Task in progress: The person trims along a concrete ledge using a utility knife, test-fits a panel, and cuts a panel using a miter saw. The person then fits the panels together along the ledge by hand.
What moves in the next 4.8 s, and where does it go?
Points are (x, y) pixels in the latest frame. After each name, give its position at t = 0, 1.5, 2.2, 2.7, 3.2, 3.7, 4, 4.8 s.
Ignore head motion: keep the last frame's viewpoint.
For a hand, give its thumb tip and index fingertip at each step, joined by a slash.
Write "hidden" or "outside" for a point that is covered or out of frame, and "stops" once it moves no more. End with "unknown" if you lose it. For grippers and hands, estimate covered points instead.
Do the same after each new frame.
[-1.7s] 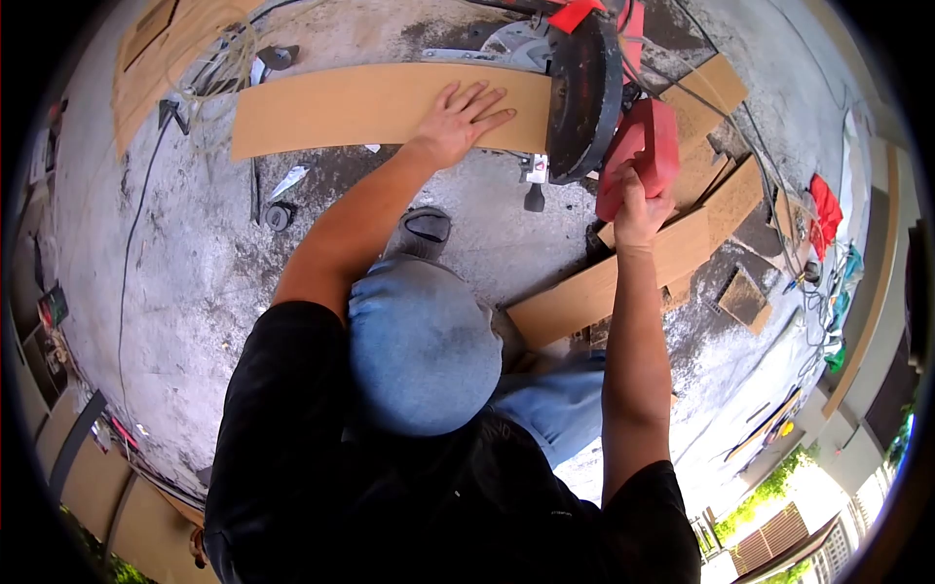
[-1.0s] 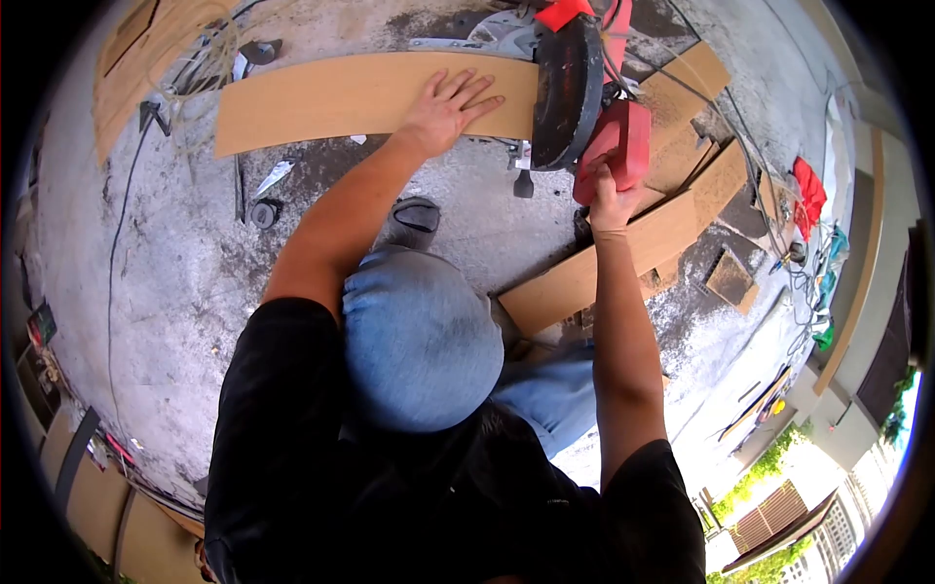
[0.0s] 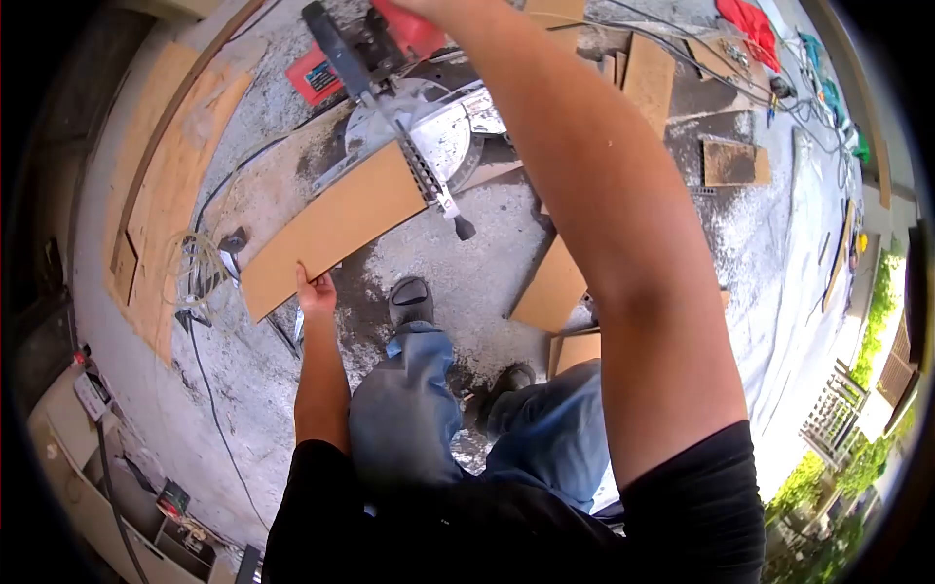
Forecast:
short tan wood-grain panel: (336, 226) (800, 455) (878, 362) (890, 297) (908, 253) (904, 232) hidden hidden
red and black miter saw: (383, 73) (458, 40) (458, 40) (458, 40) hidden hidden hidden hidden
left hand: (289, 266)/(297, 263) (794, 479)/(800, 453) (881, 373)/(881, 354) (892, 323)/(888, 311) (910, 258)/(908, 248) (908, 235)/(906, 227) unknown
right hand: outside outside (820, 471)/(816, 470) (878, 389)/(875, 387) (872, 361)/(869, 361) (903, 303)/(900, 303) (909, 282)/(906, 282) (907, 244)/(905, 245)

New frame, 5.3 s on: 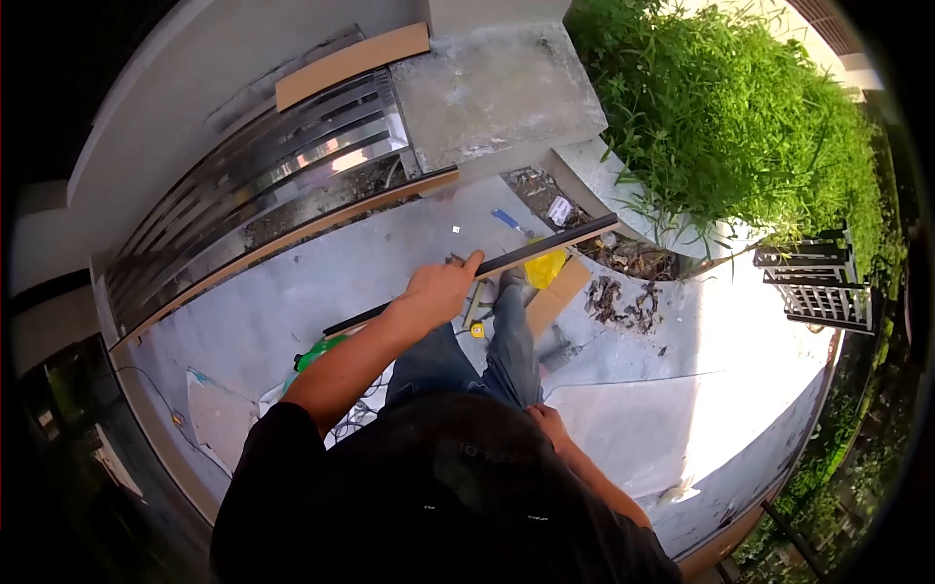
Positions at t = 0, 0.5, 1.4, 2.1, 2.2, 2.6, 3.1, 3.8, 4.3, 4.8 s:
short tan wood-grain panel: (479, 269) (538, 193) (536, 163) (521, 156) stops
left hand: (461, 290)/(468, 263) (552, 187)/(558, 165) (486, 195)/(477, 191) (465, 179)/(465, 178) stops
right hand: (528, 401)/(526, 409) (530, 195)/(520, 192) (549, 155)/(540, 153) (539, 153)/(530, 143) (539, 153)/(530, 142) (535, 153)/(529, 144) (538, 156)/(531, 146) stops

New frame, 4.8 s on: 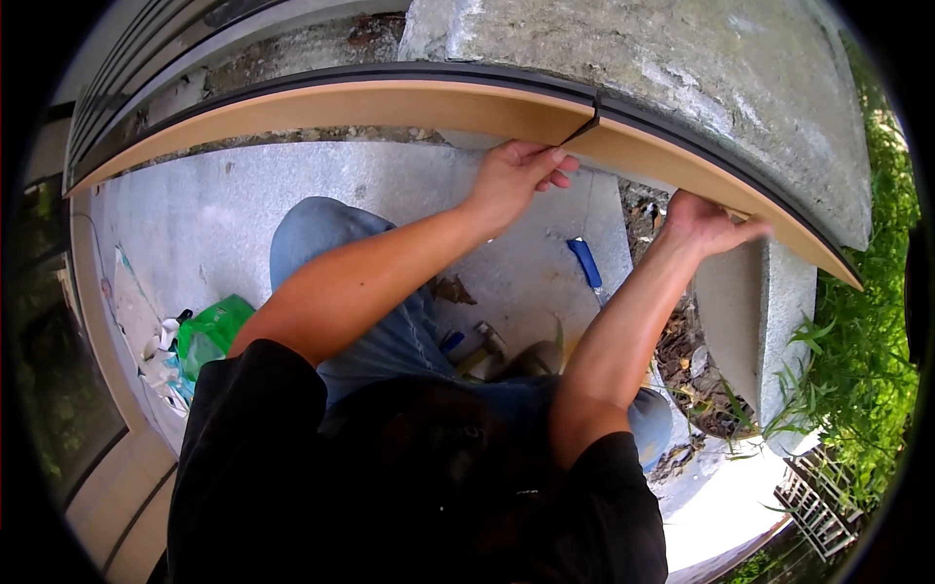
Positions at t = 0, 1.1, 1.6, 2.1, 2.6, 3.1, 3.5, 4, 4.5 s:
short tan wood-grain panel: (726, 184) (706, 191) (652, 175) (666, 178) (672, 180) (678, 179) (721, 186) (728, 185) (730, 180)
left hand: (559, 153)/(566, 157) (577, 129)/(602, 111) (585, 124)/(598, 111) (585, 126)/(598, 111) (588, 126)/(597, 112) (585, 127)/(599, 115) (578, 131)/(601, 108) (584, 131)/(601, 104) (578, 125)/(601, 105)
right hand: (773, 237)/(759, 176) (766, 235)/(766, 189) (751, 230)/(749, 181) (757, 231)/(756, 181) (756, 229)/(756, 181) (754, 231)/(754, 188) (765, 231)/(763, 187) stops

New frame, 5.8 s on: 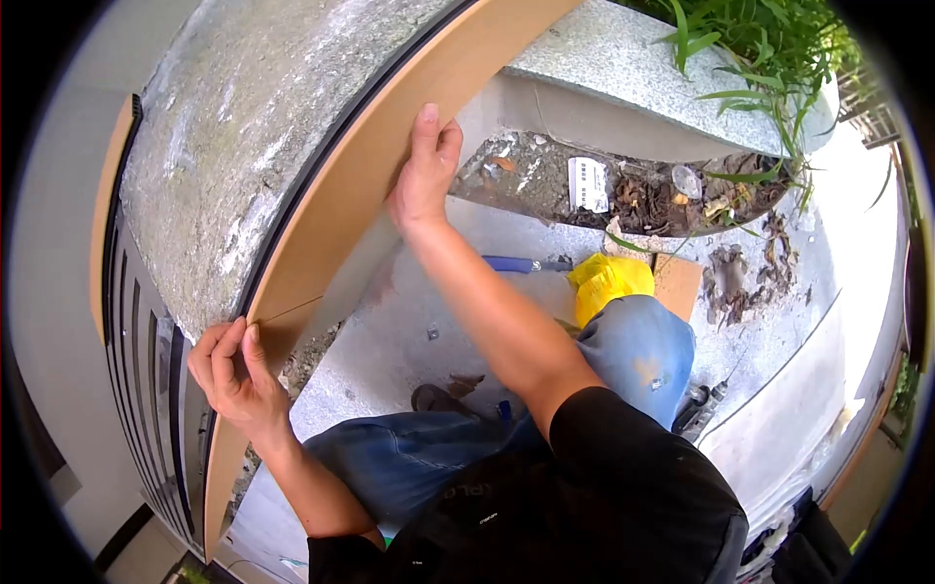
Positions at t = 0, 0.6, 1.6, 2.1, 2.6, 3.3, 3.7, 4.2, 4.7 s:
short tan wood-grain panel: (383, 139) (348, 191) (338, 211) (334, 232) (338, 230) (385, 134) (370, 146) (358, 158) (356, 159)
left hand: (251, 329)/(242, 322) (251, 324)/(242, 319) (261, 328)/(241, 320) (259, 324)/(244, 318) (260, 323)/(243, 317) (258, 326)/(245, 315) (257, 328)/(235, 320) (305, 319)/(335, 290) (279, 323)/(308, 297)
right hand: (432, 110)/(429, 105) (433, 111)/(416, 108) (433, 110)/(412, 107) (434, 112)/(416, 111) (432, 112)/(416, 105) (425, 109)/(439, 104) (422, 104)/(416, 99) (353, 116)/(390, 90) (337, 121)/(382, 94)

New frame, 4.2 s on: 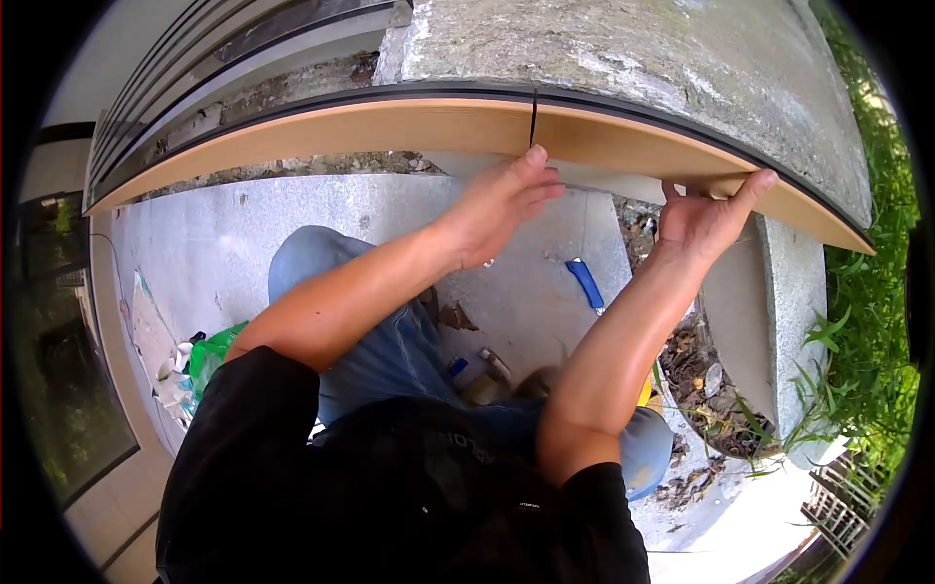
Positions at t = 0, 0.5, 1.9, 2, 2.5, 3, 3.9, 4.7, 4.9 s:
short tan wood-grain panel: (701, 158) (698, 156) (700, 160) (699, 158) (696, 157) (697, 158) (727, 169) (740, 179) (741, 181)
left hand: (541, 167)/(550, 173) (503, 133)/(527, 148) (504, 136)/(523, 152) (506, 137)/(525, 151) (509, 137)/(524, 153) (508, 137)/(524, 153) (532, 124)/(541, 96) stops
right hand: (770, 176)/(747, 160) (763, 161)/(744, 155) (760, 165)/(747, 161) (760, 163)/(747, 161) (760, 162)/(749, 159) (761, 164)/(750, 160) (767, 171)/(742, 167) (767, 176)/(749, 176) (767, 172)/(751, 183)

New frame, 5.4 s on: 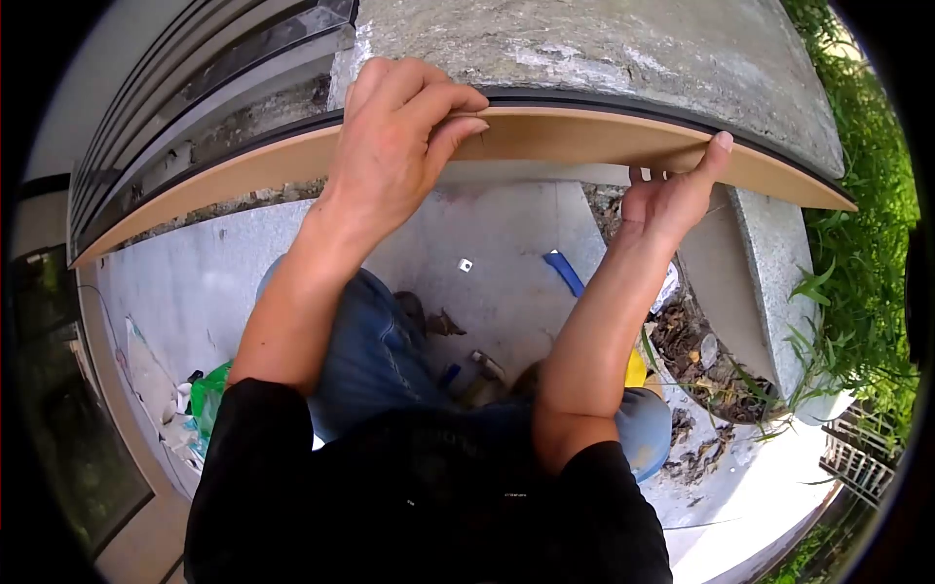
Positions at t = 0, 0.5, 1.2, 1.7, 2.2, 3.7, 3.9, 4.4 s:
right hand: (725, 139)/(702, 134) (724, 138)/(705, 136) (714, 137)/(699, 133) (725, 157)/(704, 151) (721, 171)/(688, 137) (708, 173)/(680, 152) (708, 173)/(675, 155) (699, 169)/(672, 151)

